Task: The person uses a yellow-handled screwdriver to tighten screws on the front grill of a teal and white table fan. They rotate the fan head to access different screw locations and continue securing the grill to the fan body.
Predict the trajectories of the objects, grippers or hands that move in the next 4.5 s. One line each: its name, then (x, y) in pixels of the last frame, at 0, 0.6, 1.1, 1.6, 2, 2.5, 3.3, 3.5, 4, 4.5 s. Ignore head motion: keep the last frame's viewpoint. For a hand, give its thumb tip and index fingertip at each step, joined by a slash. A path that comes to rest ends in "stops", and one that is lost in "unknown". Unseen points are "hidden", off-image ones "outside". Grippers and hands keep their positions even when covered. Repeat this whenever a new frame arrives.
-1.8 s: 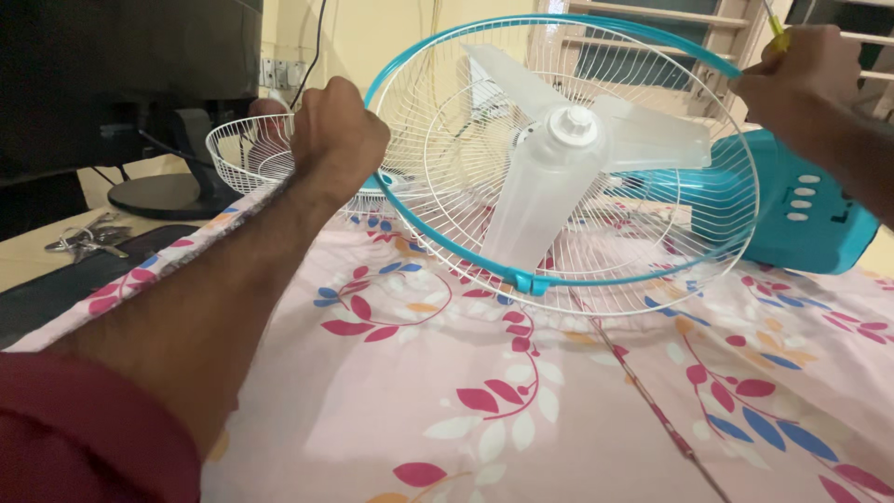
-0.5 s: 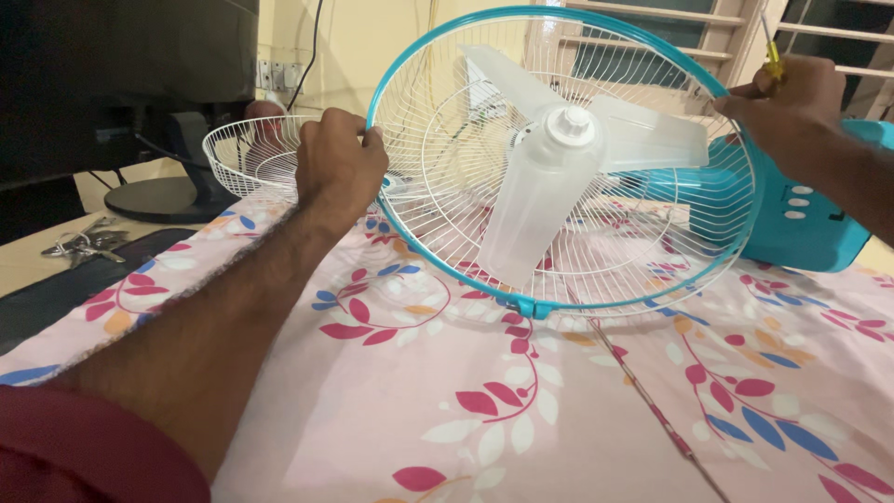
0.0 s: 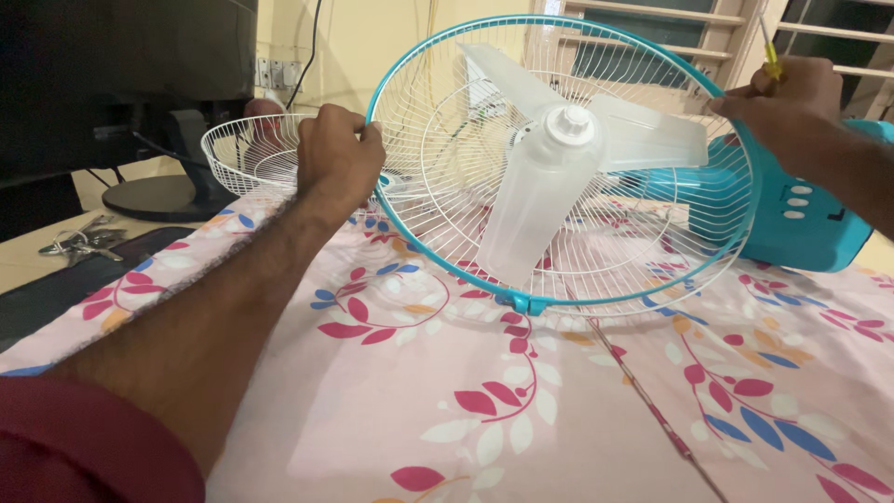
yellow-handled screwdriver: (773, 60) (779, 62) (794, 86) (825, 161) (804, 218) (779, 253) (752, 274) (744, 277) (750, 276) (728, 284)
left hand: (379, 121)/(372, 133) (379, 133)/(368, 137) (390, 136)/(370, 139) (378, 142)/(364, 135) (405, 194)/(364, 163) (429, 227)/(364, 188) (464, 261)/(435, 264) (504, 277)/(499, 288) (467, 317)/(489, 319) (456, 323)/(481, 315)
right hand: (718, 101)/(746, 105) (723, 108)/(755, 107) (725, 114)/(736, 121) (737, 204)/(736, 176) (731, 242)/(734, 247) (719, 277)/(710, 280) (686, 301)/(670, 308) (700, 327)/(677, 311) (690, 312)/(659, 293) (640, 347)/(625, 326)

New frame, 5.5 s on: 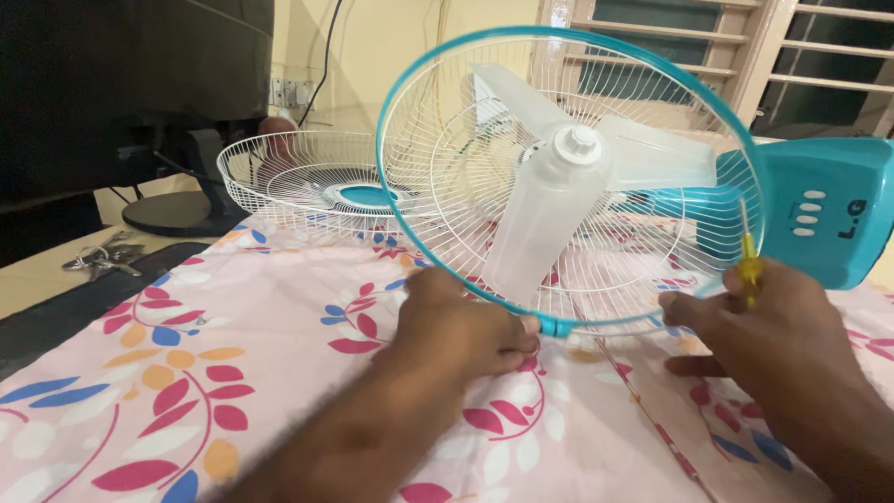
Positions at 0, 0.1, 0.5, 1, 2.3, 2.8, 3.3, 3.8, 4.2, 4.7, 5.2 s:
teal plastic grill ring: (573, 177) (562, 173) (565, 159) (575, 163) (580, 220) stops
yellow-handled screwdriver: (749, 260) (743, 256) (688, 257) (662, 251) (641, 291) (648, 293) (657, 300) (649, 294) (675, 290) (665, 286) (657, 287)
left hand: (522, 327)/(476, 310) (524, 316)/(451, 245) (597, 349)/(573, 320) (601, 282)/(576, 274) (597, 299)/(587, 259) (599, 300)/(588, 261) (598, 302)/(588, 263) (594, 302)/(585, 266) (592, 300)/(584, 262) (602, 290)/(586, 250) (605, 292)/(586, 250)
right hand: (665, 302)/(696, 314) (659, 297)/(680, 304) (665, 250)/(648, 302) (685, 269)/(679, 278) (668, 309)/(657, 302) (680, 306)/(667, 305) (673, 292)/(662, 298) (664, 293)/(665, 287) (661, 296)/(665, 281) (669, 280)/(667, 283) (678, 277)/(671, 289)

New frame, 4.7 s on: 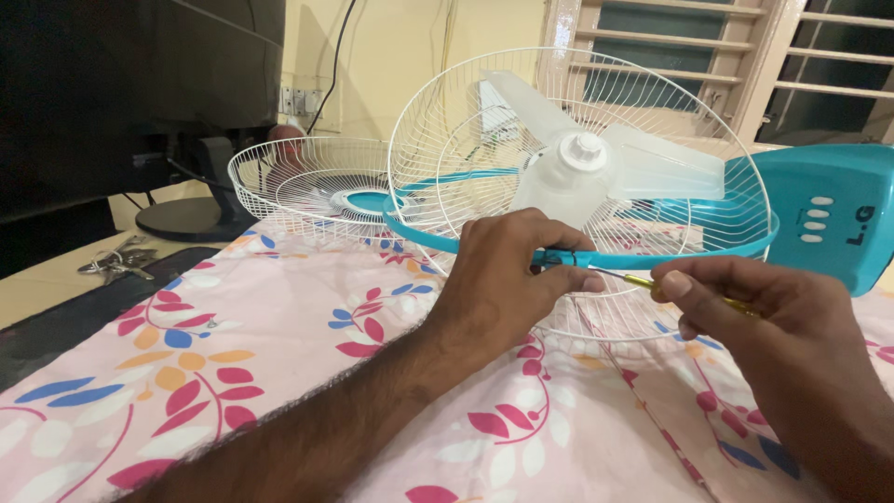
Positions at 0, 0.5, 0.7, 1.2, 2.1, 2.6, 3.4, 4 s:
right hand: (669, 282)/(667, 286) (678, 279)/(671, 291) (680, 280)/(671, 297) (659, 303)/(656, 290) (665, 295)/(664, 293) (671, 289)/(666, 293) (670, 306)/(675, 306) (662, 310)/(675, 299)

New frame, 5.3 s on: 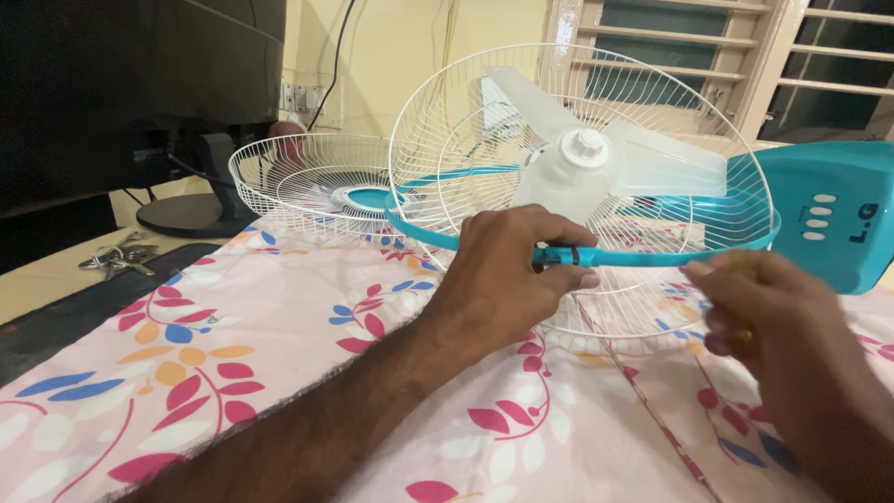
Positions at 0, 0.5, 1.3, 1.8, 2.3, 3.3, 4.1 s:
teal plastic grill ring: (583, 214) (589, 255) (610, 188) (603, 195) (589, 205) (586, 148) (585, 174)
yellow-handled screwdriver: (743, 335) (831, 266) (850, 242) (830, 219) (832, 227) (824, 214) (829, 199)
left hand: (595, 285)/(592, 244) (550, 216)/(527, 219) (393, 210)/(405, 218) (404, 234)/(419, 242) (406, 175)/(413, 202) (398, 171)/(387, 186) (397, 181)/(390, 188)
right hand: (719, 267)/(704, 283) (739, 281)/(739, 282) (774, 234)/(763, 242) (764, 222)/(790, 212) (765, 225)/(767, 234) (782, 202)/(782, 196) (782, 196)/(782, 192)

